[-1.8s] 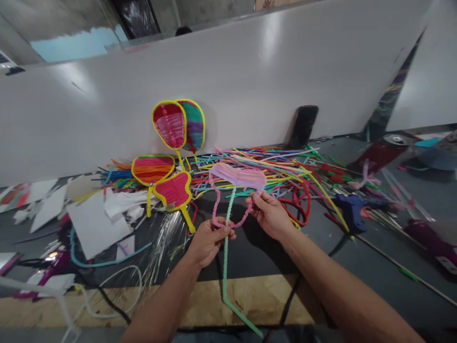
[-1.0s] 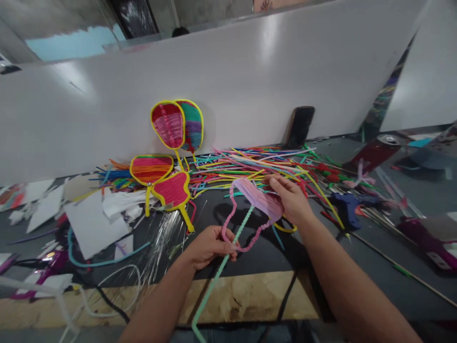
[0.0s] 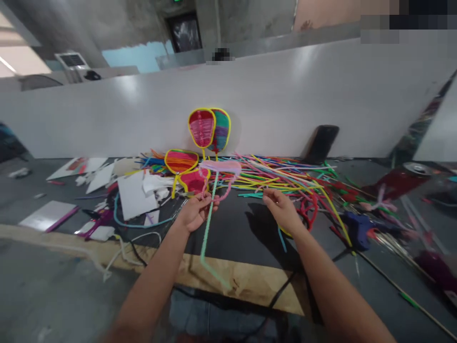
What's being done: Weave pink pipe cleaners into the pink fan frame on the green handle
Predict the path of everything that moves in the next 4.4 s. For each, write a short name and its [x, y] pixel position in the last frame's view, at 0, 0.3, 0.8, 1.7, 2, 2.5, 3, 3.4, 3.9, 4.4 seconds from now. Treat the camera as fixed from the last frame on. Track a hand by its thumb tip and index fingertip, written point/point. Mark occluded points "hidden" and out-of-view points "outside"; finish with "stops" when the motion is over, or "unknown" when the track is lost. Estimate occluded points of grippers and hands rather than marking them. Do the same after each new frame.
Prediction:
pink pipe-cleaner fan frame with green handle: [215, 185] [203, 185] [203, 195] [242, 220] [242, 220] [242, 220] [237, 230] [239, 228] [236, 232] [234, 232]
left hand: [213, 200]/[212, 197] [203, 201]/[200, 197] [204, 220]/[200, 217] [233, 319]/[245, 279] [235, 309]/[248, 285] [231, 307]/[247, 291] [207, 232]/[218, 221] [197, 221]/[210, 215] [224, 254]/[226, 233] [225, 252]/[226, 231]
right hand: [263, 196]/[262, 192] [249, 216]/[242, 212] [263, 272]/[250, 252] [277, 271]/[267, 250] [278, 268]/[267, 249] [260, 215]/[252, 201] [248, 220]/[244, 208] [248, 216]/[241, 204] [242, 255]/[234, 236] [237, 283]/[231, 253]

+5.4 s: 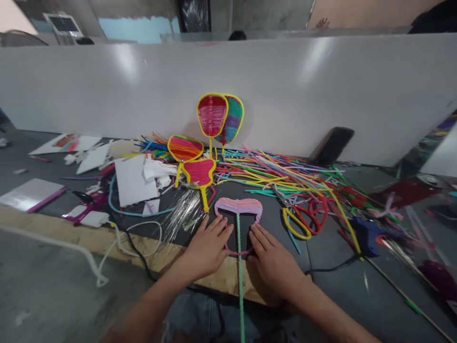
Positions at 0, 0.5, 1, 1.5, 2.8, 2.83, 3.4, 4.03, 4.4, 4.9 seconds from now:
left hand: [230, 249]/[232, 227] [248, 254]/[251, 234] [246, 254]/[251, 238] [251, 261]/[256, 247] [251, 268]/[256, 257] [251, 267]/[256, 257] [250, 263]/[256, 257] [259, 268]/[261, 251] [253, 263]/[264, 252] [244, 257]/[252, 250]
right hand: [250, 254]/[247, 233] [250, 254]/[247, 232] [264, 250]/[251, 231] [261, 227]/[254, 220] [266, 257]/[254, 248] [266, 256]/[254, 248] [270, 260]/[255, 251] [264, 228]/[255, 227] stops

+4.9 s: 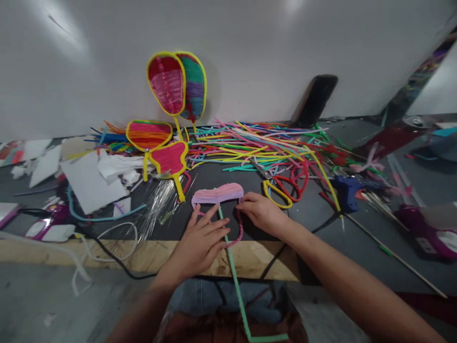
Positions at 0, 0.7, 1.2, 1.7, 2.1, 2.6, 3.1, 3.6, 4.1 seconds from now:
pink pipe-cleaner fan frame with green handle: [221, 215] [221, 216] [221, 216] [221, 218] [223, 217] [223, 215] [227, 207] stops
left hand: [223, 242]/[232, 233] [227, 249]/[230, 242] [222, 242]/[230, 242] [221, 242]/[230, 242] [232, 266]/[236, 246] [227, 254]/[236, 240] [223, 244]/[231, 238] [238, 263]/[236, 240] [232, 262]/[242, 236]
right hand: [243, 208]/[235, 210] [240, 244]/[241, 245] [240, 248]/[238, 246] [243, 249]/[236, 249] [251, 211]/[239, 211] [243, 231]/[237, 231] [241, 231]/[236, 230] [248, 219]/[239, 219] [251, 206]/[242, 202]

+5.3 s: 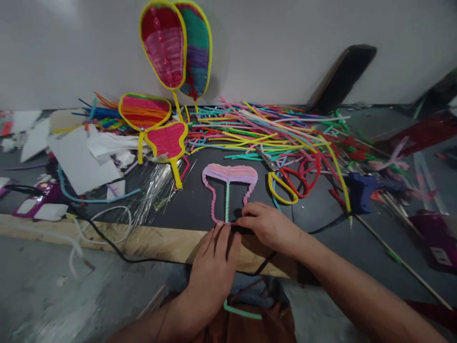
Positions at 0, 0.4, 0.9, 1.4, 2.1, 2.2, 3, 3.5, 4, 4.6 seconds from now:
left hand: [226, 250]/[237, 234] [229, 250]/[238, 235] [232, 250]/[241, 238] [233, 251]/[241, 239] [235, 251]/[241, 241] [236, 251]/[241, 241] [228, 250]/[236, 239] stops
right hand: [245, 222]/[236, 226] [248, 216]/[237, 219] [249, 210]/[240, 212] [252, 199]/[246, 193] [249, 195]/[246, 196] [249, 196]/[246, 196] [248, 195]/[245, 194] [250, 195]/[245, 192] [246, 214]/[241, 212] [245, 209]/[240, 207]

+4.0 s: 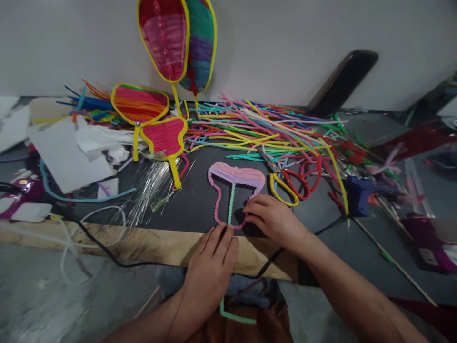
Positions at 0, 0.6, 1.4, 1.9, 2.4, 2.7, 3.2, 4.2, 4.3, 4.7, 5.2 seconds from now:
left hand: [228, 253]/[236, 241] [227, 252]/[236, 241] [230, 251]/[238, 234] [233, 253]/[243, 233] [231, 250]/[244, 233] [229, 250]/[244, 232] [229, 252]/[244, 233] [229, 249]/[230, 231] [230, 250]/[232, 230] [230, 249]/[236, 229] [230, 248]/[237, 231]
right hand: [247, 216]/[242, 213] [246, 211]/[241, 208] [249, 208]/[241, 201] [248, 242]/[243, 219] [250, 241]/[243, 217] [250, 240]/[242, 217] [253, 238]/[242, 217] [249, 238]/[236, 225] [249, 238]/[235, 225] [255, 234]/[242, 219] [252, 224]/[244, 209]

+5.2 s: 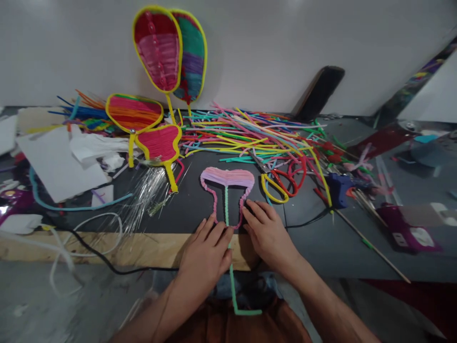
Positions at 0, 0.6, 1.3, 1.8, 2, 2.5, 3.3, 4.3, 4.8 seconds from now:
left hand: [227, 247]/[234, 230] [227, 247]/[233, 230] [228, 248]/[233, 230] [230, 250]/[232, 231] [231, 252]/[233, 232] [230, 252]/[233, 230] [203, 212]/[211, 197] [204, 201]/[210, 189] [215, 211]/[215, 196]
right hand: [248, 222]/[240, 209] [246, 224]/[241, 207] [243, 219]/[239, 201] [241, 216]/[236, 202] [240, 216]/[234, 203] [241, 218]/[235, 203] [263, 221]/[247, 210] [225, 234]/[222, 213] [224, 234]/[222, 212]

